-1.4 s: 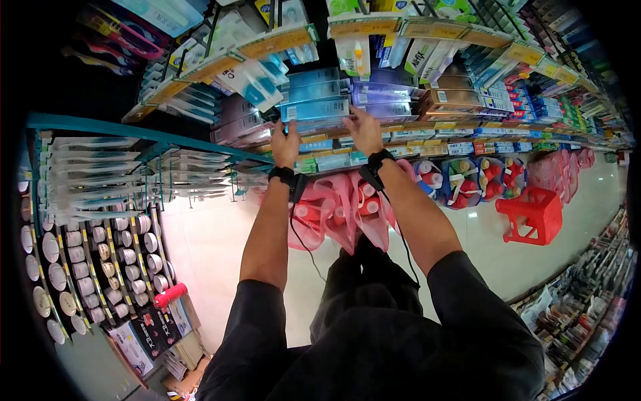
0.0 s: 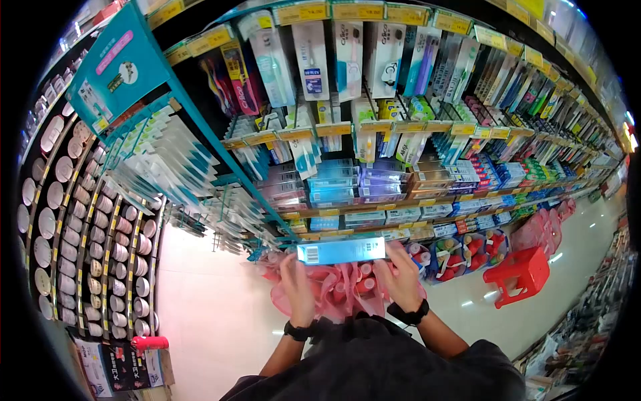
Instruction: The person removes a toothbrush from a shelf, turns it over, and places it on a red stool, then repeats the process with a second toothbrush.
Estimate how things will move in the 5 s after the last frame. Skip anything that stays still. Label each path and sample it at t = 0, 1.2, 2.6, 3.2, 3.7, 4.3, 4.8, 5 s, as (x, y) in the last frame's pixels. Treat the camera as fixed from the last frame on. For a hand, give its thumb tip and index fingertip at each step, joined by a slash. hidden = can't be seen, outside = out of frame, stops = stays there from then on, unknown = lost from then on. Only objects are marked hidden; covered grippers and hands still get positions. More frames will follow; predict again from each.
light blue toothpaste box: (340, 251) (348, 232) (332, 193) stops
left hand: (300, 264)/(294, 254) (322, 240)/(317, 229) (322, 201)/(305, 193) (308, 178)/(305, 159) (328, 77)/(326, 61) (332, 72)/(332, 63) stops
right hand: (379, 261)/(383, 242) (372, 240)/(380, 223) (351, 198)/(362, 181) (390, 170)/(396, 150) (359, 77)/(368, 62) (352, 75)/(368, 62) (355, 79)/(371, 66) (352, 82)/(371, 67)

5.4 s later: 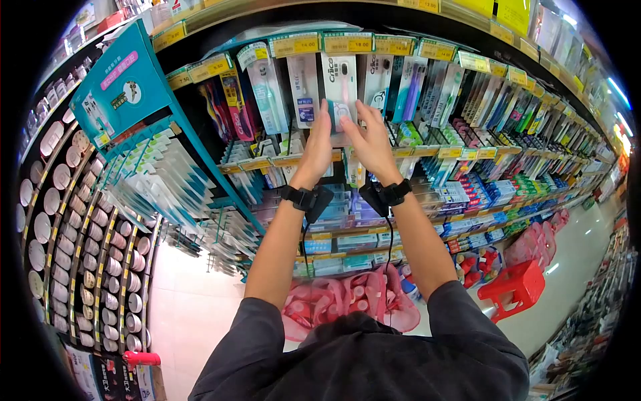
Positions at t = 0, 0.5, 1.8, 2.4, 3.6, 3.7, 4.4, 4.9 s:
pink toothbrush in white Cnice pack: (340, 95) (346, 114) (428, 292) (504, 354) (564, 358) (567, 353) (580, 304) (579, 290)
left hand: (319, 112)/(322, 102) (329, 139)/(330, 125) (417, 344)/(421, 319) (506, 385)/(515, 368) (568, 358)/(572, 351) (570, 354)/(574, 348) (590, 310)/(591, 302) (591, 296)/(591, 290)
right hand: (343, 120)/(358, 104) (353, 145)/(362, 130) (455, 342)/(455, 327) (524, 391)/(525, 381) (575, 366)/(575, 364) (578, 361)/(579, 359) (597, 313)/(596, 310) (596, 297)/(596, 293)

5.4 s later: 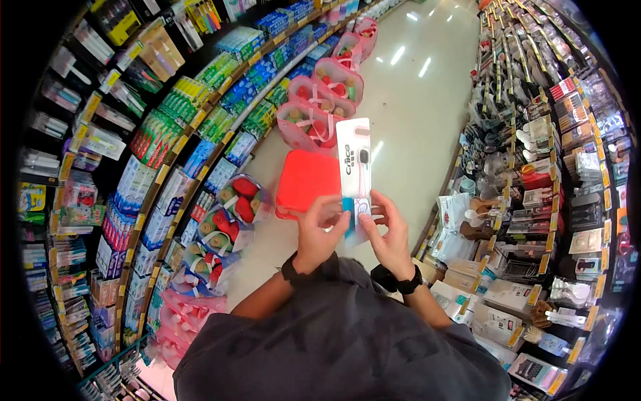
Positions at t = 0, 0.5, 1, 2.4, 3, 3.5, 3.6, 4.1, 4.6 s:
pink toothbrush in white Cnice pack: (356, 180) (317, 151) (292, 166) (296, 199) stops
left hand: (346, 215)/(340, 199) (320, 173)/(309, 161) (315, 171)/(296, 171) (308, 200)/(297, 205) (304, 202)/(292, 206) (315, 206)/(307, 205) (322, 200)/(313, 199) (334, 232)/(308, 221) (344, 399)/(315, 387)
right hand: (361, 216)/(370, 192) (335, 166)/(334, 150) (318, 158)/(309, 148) (300, 195)/(301, 193) (306, 190)/(303, 186) (328, 175)/(326, 174) (329, 179)/(325, 181) (336, 221)/(324, 225) (328, 368)/(319, 367)

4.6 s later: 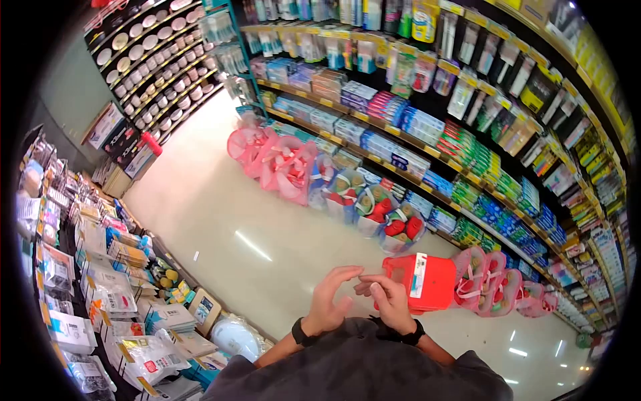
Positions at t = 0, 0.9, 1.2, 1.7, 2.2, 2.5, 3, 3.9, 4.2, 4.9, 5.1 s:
left hand: (353, 296)/(358, 269) (196, 212)/(208, 200) (188, 166)/(200, 162) (178, 142)/(188, 137) (167, 114)/(179, 111) (177, 106)/(188, 104) (183, 83)/(192, 81) (199, 57)/(211, 57) (195, 59)/(208, 61) (211, 52)/(222, 54) (220, 43)/(232, 45)
right hand: (372, 284)/(361, 277) (224, 204)/(220, 208) (207, 162)/(204, 163) (188, 138)/(186, 135) (178, 114)/(180, 113) (179, 108)/(182, 106) (187, 83)/(188, 81) (207, 61)/(214, 56) (213, 55)/(222, 54) (225, 53)/(233, 52) (235, 47)/(241, 44)

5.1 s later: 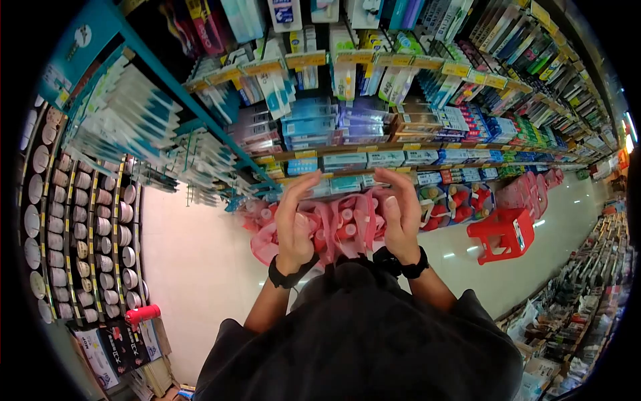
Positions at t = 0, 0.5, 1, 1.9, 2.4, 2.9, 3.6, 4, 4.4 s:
yellow toothbrush in white Cnice pack: (324, 5) (324, 5) outside outside outside (319, 36) (457, 211) (517, 285) (536, 309)
left hand: (301, 212)/(316, 178) (330, 50)/(338, 37) outside outside (280, 4)/(297, 1) (282, 79)/(296, 63) (418, 255)/(429, 232) (502, 311)/(504, 297) (526, 325)/(526, 314)
right hand: (384, 197)/(381, 172) (376, 72)/(377, 50) outside outside (338, 0)/(341, 3) (339, 66)/(341, 58) (465, 270)/(467, 248) (516, 326)/(517, 311) (529, 339)/(532, 329)

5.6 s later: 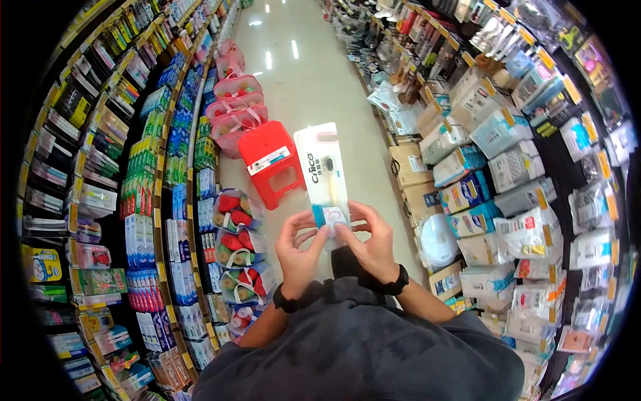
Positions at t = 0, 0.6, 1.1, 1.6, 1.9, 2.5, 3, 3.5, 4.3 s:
yellow toothbrush in white Cnice pack: (324, 179) (320, 86) (285, 70) (250, 62) (236, 65) (233, 90) (256, 137) (260, 160) (261, 159)
left hand: (325, 228)/(311, 211) (334, 119)/(316, 107) (299, 86)/(284, 85) (262, 73)/(251, 75) (249, 74)/(238, 75) (250, 90)/(243, 97) (268, 134)/(266, 141) (268, 156)/(269, 164) (268, 158)/(269, 166)
right hand: (339, 227)/(348, 203) (340, 112)/(342, 98) (307, 84)/(307, 73) (271, 71)/(270, 62) (256, 72)/(256, 63) (251, 81)/(244, 77) (265, 128)/(261, 128) (266, 152)/(261, 152) (265, 146)/(260, 145)

